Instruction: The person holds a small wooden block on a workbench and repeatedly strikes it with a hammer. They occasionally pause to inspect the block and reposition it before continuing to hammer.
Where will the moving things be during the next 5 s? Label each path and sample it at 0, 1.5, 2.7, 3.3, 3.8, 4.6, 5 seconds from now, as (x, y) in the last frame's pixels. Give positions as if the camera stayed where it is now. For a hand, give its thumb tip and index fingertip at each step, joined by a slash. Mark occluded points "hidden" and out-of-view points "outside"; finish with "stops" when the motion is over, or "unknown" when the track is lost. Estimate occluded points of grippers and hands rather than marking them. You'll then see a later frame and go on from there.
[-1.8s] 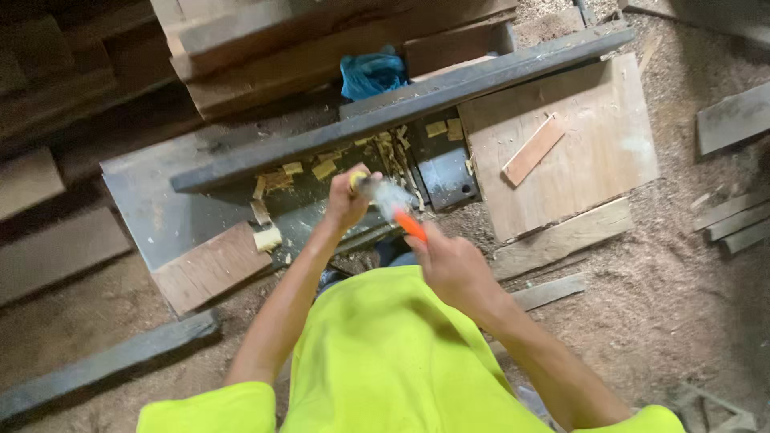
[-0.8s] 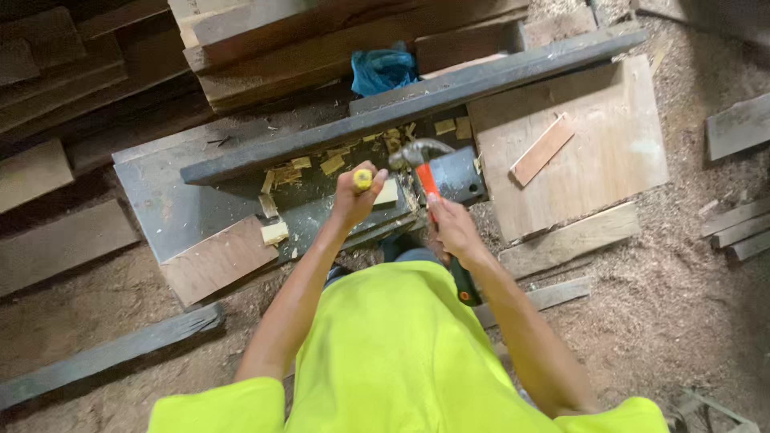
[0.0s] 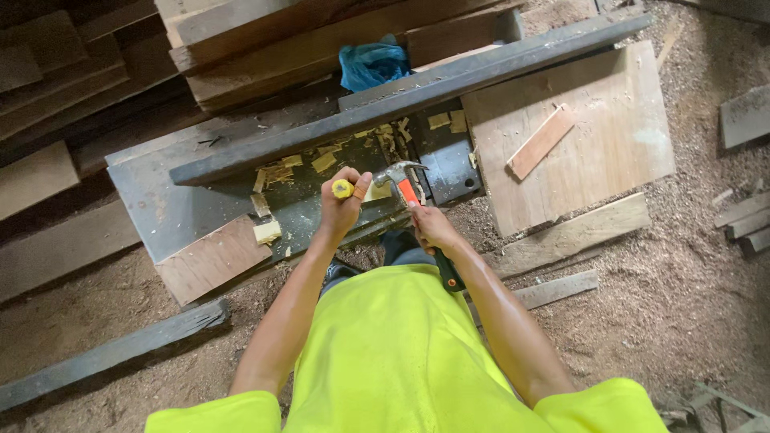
claw hammer with orange and black handle: (419, 214) (416, 212) (418, 209) (418, 193) (405, 225) (495, 224) (444, 205)
yellow-handled chisel: (343, 190) (343, 193) (338, 197) (350, 188) (349, 192) (377, 188) (374, 186)
left hand: (369, 174)/(361, 188) (371, 178)/(365, 190) (365, 180)/(359, 193) (373, 174)/(365, 188) (373, 181)/(369, 187) (390, 186)/(385, 189) (391, 179)/(382, 187)
right hand: (412, 202)/(419, 225) (411, 200)/(418, 224) (413, 200)/(421, 225) (412, 192)/(418, 214) (411, 240)/(421, 239) (479, 249)/(473, 272) (459, 235)/(459, 259)

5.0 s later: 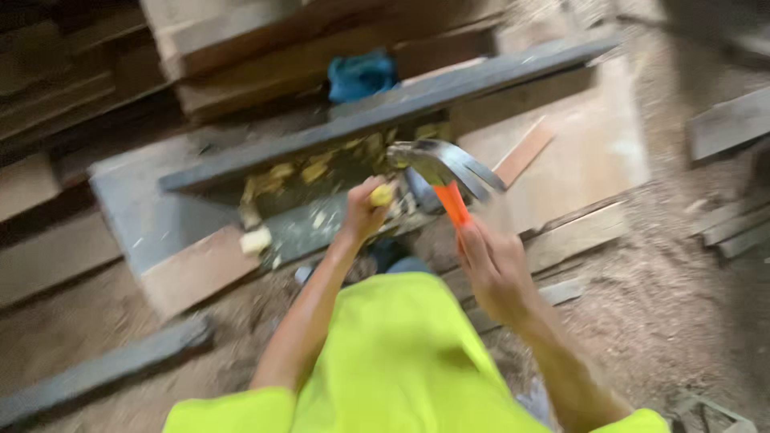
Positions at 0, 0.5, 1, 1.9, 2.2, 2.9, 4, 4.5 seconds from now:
claw hammer with orange and black handle: (456, 209) (445, 220) (463, 241) (453, 240) (470, 244) (462, 252) (528, 261) (555, 285)
yellow-handled chisel: (380, 196) (372, 191) (390, 198) (385, 203) (388, 199) (391, 200) (401, 199) (413, 205)
left hand: (398, 189)/(389, 197) (391, 191)/(380, 199) (400, 197)/(400, 193) (396, 203)/(395, 192) (399, 196)/(394, 197) (393, 201)/(396, 192) (408, 203)/(406, 198) (421, 207)/(415, 201)
right hand: (472, 237)/(470, 262) (457, 246)/(460, 251) (465, 258)/(464, 258) (447, 246)/(454, 244) (454, 243)/(461, 259) (464, 258)/(465, 257) (482, 254)/(504, 285) (493, 278)/(500, 305)

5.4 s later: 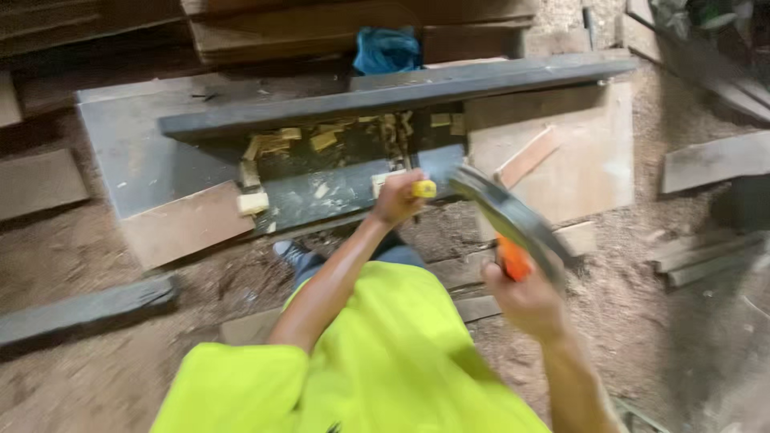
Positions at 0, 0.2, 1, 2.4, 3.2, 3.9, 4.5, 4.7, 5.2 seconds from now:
claw hammer with orange and black handle: (514, 256) (541, 292) (600, 301) (582, 300) (555, 249) (474, 250) (575, 247) (541, 279) (471, 250)
right hand: (489, 265)/(498, 277) (492, 253)/(486, 264) (522, 259)/(538, 291) (512, 264)/(525, 298) (523, 259)/(522, 266) (476, 259)/(483, 262) (531, 255)/(517, 263) (475, 256)/(478, 270) (458, 275)/(464, 274)

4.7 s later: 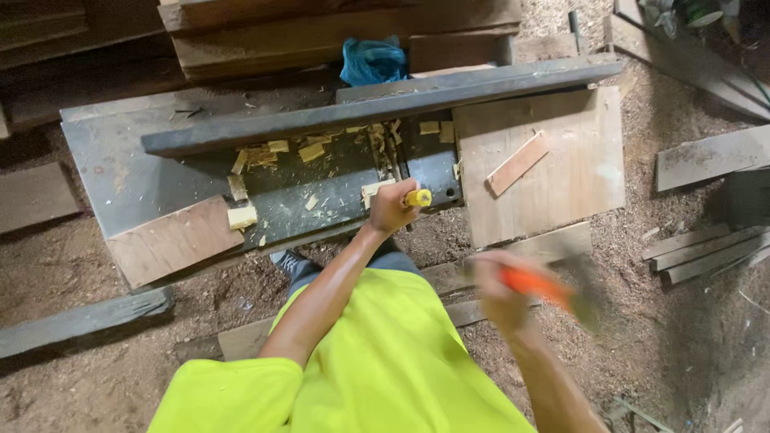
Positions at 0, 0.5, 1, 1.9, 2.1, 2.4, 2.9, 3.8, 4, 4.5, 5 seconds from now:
claw hammer with orange and black handle: (535, 285) (467, 254) (479, 251) (482, 259) (548, 298) (524, 224) (403, 200) (398, 206) (401, 205) (402, 206) (495, 163)
yellow-handled chisel: (417, 198) (414, 198) (425, 189) (409, 205) (409, 203) (414, 194) (356, 161) (322, 201) (337, 197) (358, 190) (369, 178)
small pale wooden block: (375, 192) (375, 192) (375, 192) (375, 192) (375, 192) (375, 192) (375, 192) (369, 184) (371, 185) (361, 185) (361, 185)
left hand: (418, 198)/(417, 200) (416, 195)/(414, 193) (419, 200)/(419, 193) (416, 204)/(413, 199) (414, 201)/(411, 200) (409, 202)/(408, 196) (385, 156)/(375, 171) (346, 173)/(347, 186) (355, 170)/(355, 187) (376, 163)/(371, 182) (380, 157)/(374, 177)
right hand: (470, 262)/(473, 276) (454, 279)/(460, 278) (457, 265)/(465, 278) (466, 275)/(477, 281) (492, 263)/(493, 270) (483, 243)/(490, 248) (397, 201)/(403, 216) (401, 207)/(414, 233) (402, 205)/(417, 230) (402, 205)/(416, 231) (495, 180)/(479, 188)

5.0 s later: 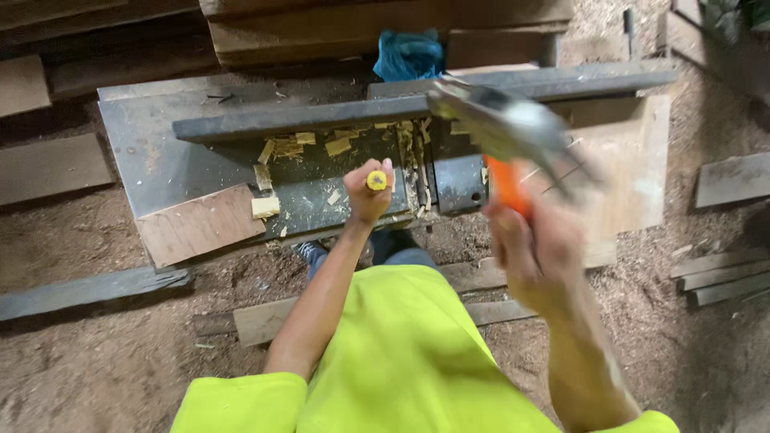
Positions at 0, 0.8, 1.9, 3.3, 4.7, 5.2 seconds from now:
claw hammer with orange and black handle: (509, 189) (462, 227) (461, 247) (444, 236) (406, 192) (398, 208)
yellow-handled chisel: (375, 182) (393, 188) (408, 191) (410, 183) (303, 178) (309, 174)
left hand: (389, 160)/(381, 181) (406, 183)/(396, 186) (417, 190)/(411, 188) (410, 179)/(411, 179) (328, 157)/(328, 177) (336, 156)/(337, 174)
right hand: (507, 209)/(488, 213) (464, 260)/(463, 263) (452, 256)/(449, 242) (452, 248)/(446, 225) (398, 193)/(404, 201) (399, 212)/(404, 212)

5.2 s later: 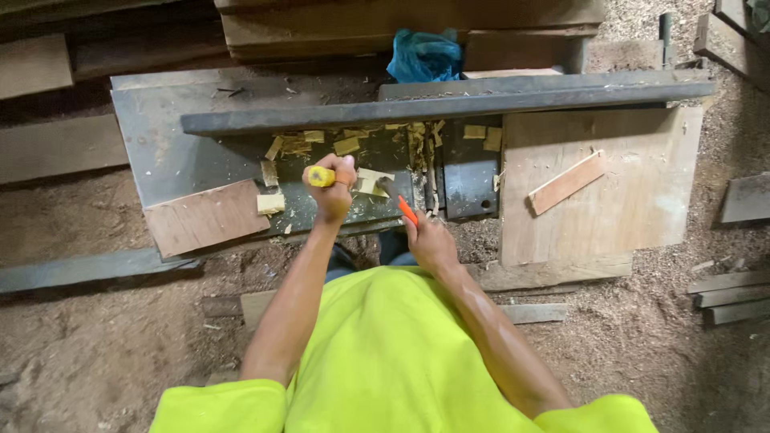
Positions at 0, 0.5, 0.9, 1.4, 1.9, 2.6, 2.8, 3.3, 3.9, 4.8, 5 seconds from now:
claw hammer with orange and black handle: (409, 214) (412, 215) (407, 213) (403, 256) (406, 265) (453, 273) (389, 260) (419, 253) (523, 251) (468, 251) (491, 292)
yellow-handled chisel: (320, 177) (335, 192) (348, 198) (361, 197) (367, 192) (367, 190) (361, 194) (382, 189) (399, 184) (405, 192) (399, 191)
small pale wooden block: (374, 183) (379, 185) (359, 180) stops
left hand: (349, 160)/(349, 178) (361, 171)/(358, 190) (367, 174)/(363, 191) (380, 178)/(370, 197) (378, 176)/(369, 190) (381, 178)/(371, 191) (380, 186)/(371, 191) (384, 184)/(377, 188) (402, 190)/(395, 187) stops
right hand: (410, 219)/(415, 218) (410, 218)/(417, 218) (405, 215)/(408, 220) (404, 265)/(409, 259) (397, 269)/(408, 270) (446, 306)/(439, 296) (397, 270)/(404, 273) (414, 269)/(421, 259) (511, 280)/(494, 281) (459, 266)/(457, 269) (442, 285)/(447, 280)

